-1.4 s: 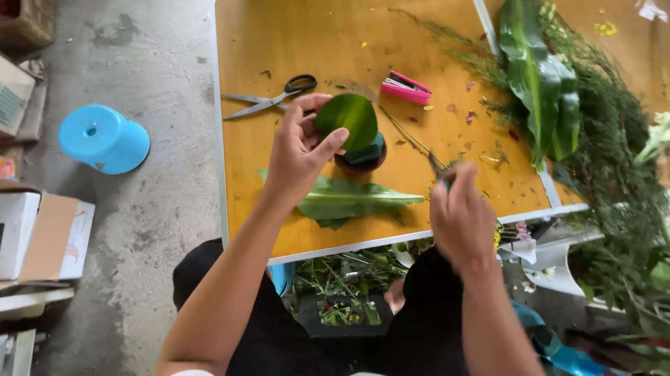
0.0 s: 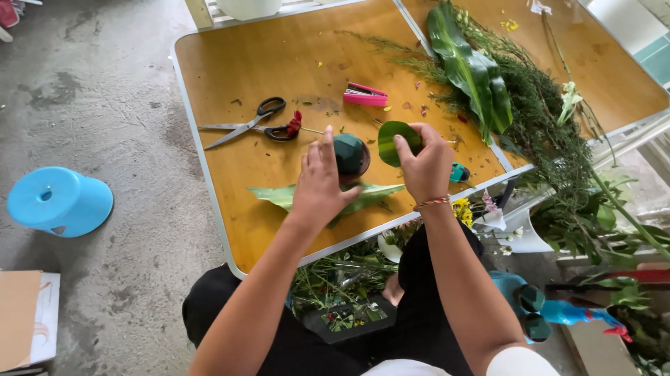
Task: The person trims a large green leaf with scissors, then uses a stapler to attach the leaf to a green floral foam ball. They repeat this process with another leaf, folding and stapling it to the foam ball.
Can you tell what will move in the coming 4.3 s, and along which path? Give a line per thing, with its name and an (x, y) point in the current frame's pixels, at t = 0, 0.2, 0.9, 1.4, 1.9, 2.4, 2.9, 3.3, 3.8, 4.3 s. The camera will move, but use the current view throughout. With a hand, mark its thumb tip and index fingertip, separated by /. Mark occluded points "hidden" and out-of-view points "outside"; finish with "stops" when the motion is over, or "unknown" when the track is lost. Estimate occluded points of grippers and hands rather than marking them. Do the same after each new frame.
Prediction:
round trimmed green leaf: (399, 143) (393, 145) (385, 144) (385, 144) (386, 143) (384, 143) (381, 143) stops
right hand: (397, 136)/(404, 129) (390, 141)/(406, 119) (381, 142)/(399, 114) (384, 141)/(402, 116) (386, 140)/(404, 115) (381, 140)/(398, 118) (374, 144)/(389, 115) (371, 144)/(388, 113) (371, 143)/(384, 115) (368, 145)/(384, 120)

